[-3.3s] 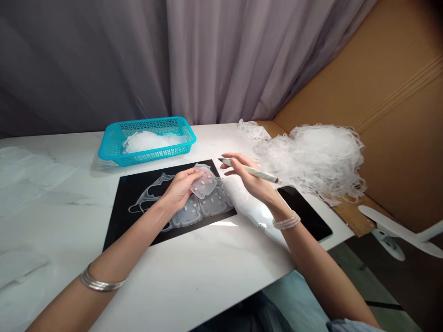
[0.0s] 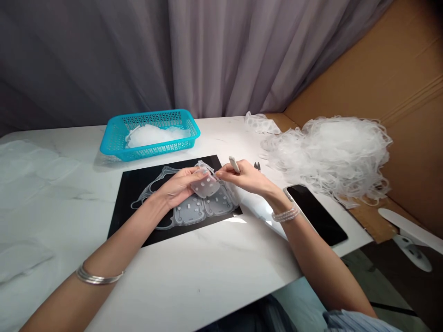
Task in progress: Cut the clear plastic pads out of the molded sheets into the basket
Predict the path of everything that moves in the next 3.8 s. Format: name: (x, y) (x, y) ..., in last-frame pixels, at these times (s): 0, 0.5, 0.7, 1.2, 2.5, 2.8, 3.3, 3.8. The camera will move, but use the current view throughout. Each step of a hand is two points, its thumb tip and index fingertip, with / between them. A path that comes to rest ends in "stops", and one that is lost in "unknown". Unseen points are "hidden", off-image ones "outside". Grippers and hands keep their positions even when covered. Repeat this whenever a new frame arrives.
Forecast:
white craft knife: (234, 165) (234, 166) (225, 170) (226, 165) (274, 173) (280, 173) (276, 160) (267, 161)
clear molded plastic sheet: (159, 184) (160, 185) (160, 184) (164, 186) (169, 220) stops
clear plastic pad: (206, 184) (205, 173) (209, 177) (210, 196) (209, 197) (210, 196) (219, 180) (216, 180)
left hand: (210, 171)/(211, 175) (223, 175)/(207, 168) (223, 179)/(214, 174) (222, 184)/(221, 191) (225, 175)/(226, 174) (219, 172)/(219, 174) (216, 173)/(220, 170) (208, 166)/(216, 172)
right hand: (217, 173)/(221, 182) (220, 168)/(224, 174) (225, 170)/(227, 174) (214, 174)/(220, 179) (220, 182)/(226, 184) (226, 179)/(231, 183) (233, 165)/(236, 174) (232, 165)/(237, 177)

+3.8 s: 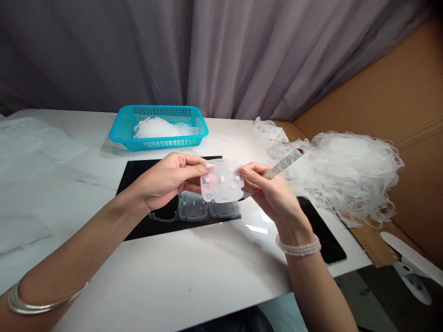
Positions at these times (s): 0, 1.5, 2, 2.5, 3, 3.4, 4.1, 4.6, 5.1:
white craft knife: (277, 169) (283, 174) (286, 168) (235, 180) (267, 174) (245, 202) (236, 227) (228, 224) (339, 194)
clear molded plastic sheet: (172, 214) (172, 214) (172, 214) (195, 184) (180, 186) (160, 199) (160, 199) (160, 199) (156, 196)
clear plastic pad: (222, 181) (211, 179) (162, 106) hidden hidden hidden hidden hidden hidden
clear plastic pad: hidden hidden hidden hidden (222, 189) (215, 187) (215, 187) (215, 187) (278, 182)
clear plastic pad: (224, 209) (224, 209) (224, 209) (224, 209) (203, 204) hidden hidden hidden (207, 206)
left hand: (216, 165)/(223, 173) (193, 148)/(222, 161) (178, 116)/(167, 93) (180, 189)/(171, 194) (194, 211)/(198, 194) (209, 216)/(213, 199) (209, 215)/(214, 201) (208, 217)/(212, 199) (207, 217)/(212, 197)
right hand: (240, 168)/(243, 180) (273, 148)/(245, 169) (273, 152)/(250, 170) (243, 186)/(242, 189) (256, 162)/(242, 174) (217, 194)/(218, 192) (216, 206)/(213, 212) (212, 204)/(202, 195) (302, 170)/(303, 168)

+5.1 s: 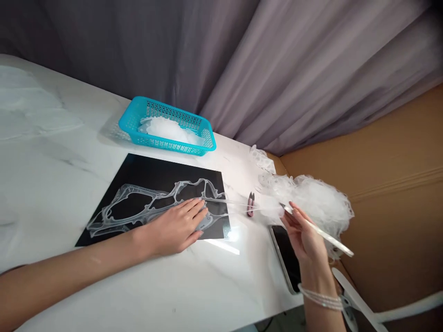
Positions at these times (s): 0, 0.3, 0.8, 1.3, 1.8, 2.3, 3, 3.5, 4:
white craft knife: (317, 230) (305, 225) (274, 231) (242, 225) (297, 295) (300, 293) (303, 271) (299, 281) (285, 265)
clear plastic pad: (271, 208) (261, 202) (207, 220) (206, 216) (223, 222) (228, 228) (231, 228) (213, 235) (207, 216)
left hand: (201, 230)/(208, 210) (209, 224)/(212, 211) (224, 218)/(222, 207) (221, 215)/(220, 213) (234, 216)/(231, 207) (233, 214)/(231, 204) (225, 201)/(239, 197) (207, 185)/(228, 196) (218, 190)/(221, 176)
right hand: (292, 203)/(291, 201) (283, 201)/(282, 195) (257, 206)/(250, 222) (235, 210)/(242, 220) (244, 238)/(281, 272) (249, 229)/(280, 259) (256, 224)/(279, 241) (259, 233)/(278, 264) (258, 222)/(269, 245)

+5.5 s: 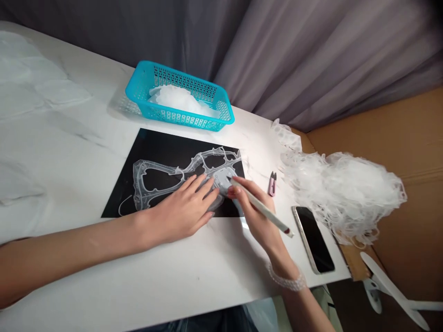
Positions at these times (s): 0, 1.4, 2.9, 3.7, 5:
white craft knife: (262, 207) (235, 225) (308, 212) (347, 304) (297, 230)
clear plastic pad: (224, 179) (224, 179) (258, 207) (219, 219) (202, 100)
left hand: (212, 211)/(217, 189) (212, 213)/(214, 188) (236, 199)/(242, 198) (217, 176)/(241, 199) (217, 109)/(214, 56)
right hand: (240, 185)/(235, 176) (223, 193)/(212, 181) (305, 203)/(299, 191) (362, 265)/(251, 245) (314, 197)/(256, 202)

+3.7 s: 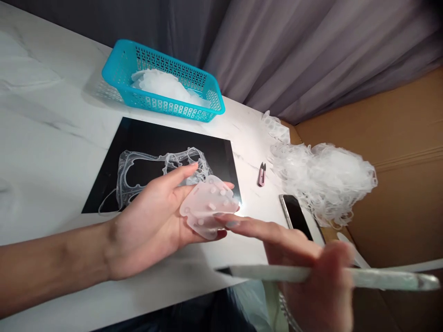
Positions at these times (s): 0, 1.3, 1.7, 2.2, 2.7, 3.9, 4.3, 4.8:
white craft knife: (325, 276) (283, 215) (242, 176) (280, 178) (227, 215) (224, 216) (212, 228) (289, 177)
clear molded plastic sheet: (163, 163) (163, 163) (166, 165) (171, 164) (173, 161) stops
clear plastic pad: (209, 207) (190, 86) hidden hidden hidden hidden hidden hidden
clear plastic pad: hidden (191, 189) (191, 189) (202, 174) (201, 172) (201, 172) (201, 172) (237, 165)
left hand: (206, 165)/(231, 188) (206, 96)/(203, 37) (177, 209)/(178, 195) (181, 211)/(188, 185) (181, 209)/(188, 184) (178, 205)/(189, 189) (182, 207)/(185, 190) (182, 207)/(191, 186)
right hand: (340, 240)/(239, 230) (300, 183)/(245, 190) (247, 146)/(212, 158) (289, 158)/(253, 162) (199, 196)/(189, 188) (201, 195)/(190, 188) (191, 193)/(178, 188) (259, 165)/(258, 161)

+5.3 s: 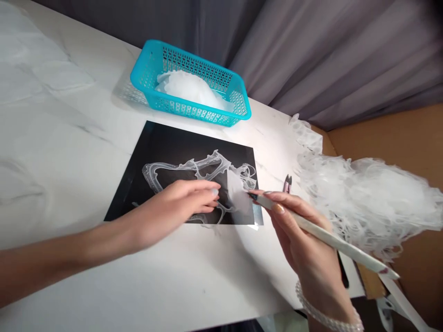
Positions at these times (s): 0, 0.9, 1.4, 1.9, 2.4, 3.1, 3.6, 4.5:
white craft knife: (322, 234) (236, 190) (276, 177) (243, 189) (304, 182) (283, 194) (286, 197) (338, 226)
clear molded plastic sheet: (197, 171) (194, 175) (242, 185) (246, 176) (243, 185) (251, 178) stops
clear plastic pad: (239, 192) (216, 214) (200, 189) (204, 200) (204, 182) (209, 188) (212, 187) (206, 194)
left hand: (214, 187)/(225, 189) (225, 203)/(224, 222) (203, 171)/(209, 175) (228, 203)/(225, 195) (214, 162)/(221, 167) (189, 153)/(224, 163) (186, 153)/(217, 160) (185, 151)/(223, 169)
right hand: (272, 207)/(261, 198) (224, 185)/(231, 200) (265, 175)/(266, 175) (227, 191)/(244, 205) (277, 180)/(268, 177) (231, 203)/(231, 210) (238, 197)/(231, 203) (296, 202)/(274, 202)

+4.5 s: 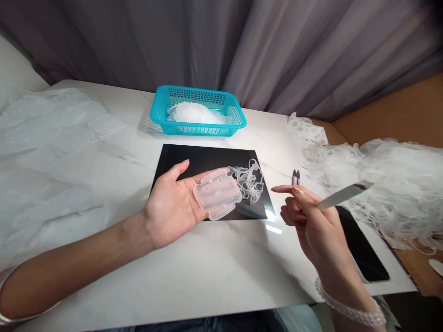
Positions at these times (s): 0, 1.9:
clear molded plastic sheet: (64, 214) (31, 260)
left hand: (196, 159)/(227, 169) (41, 248)/(35, 223)

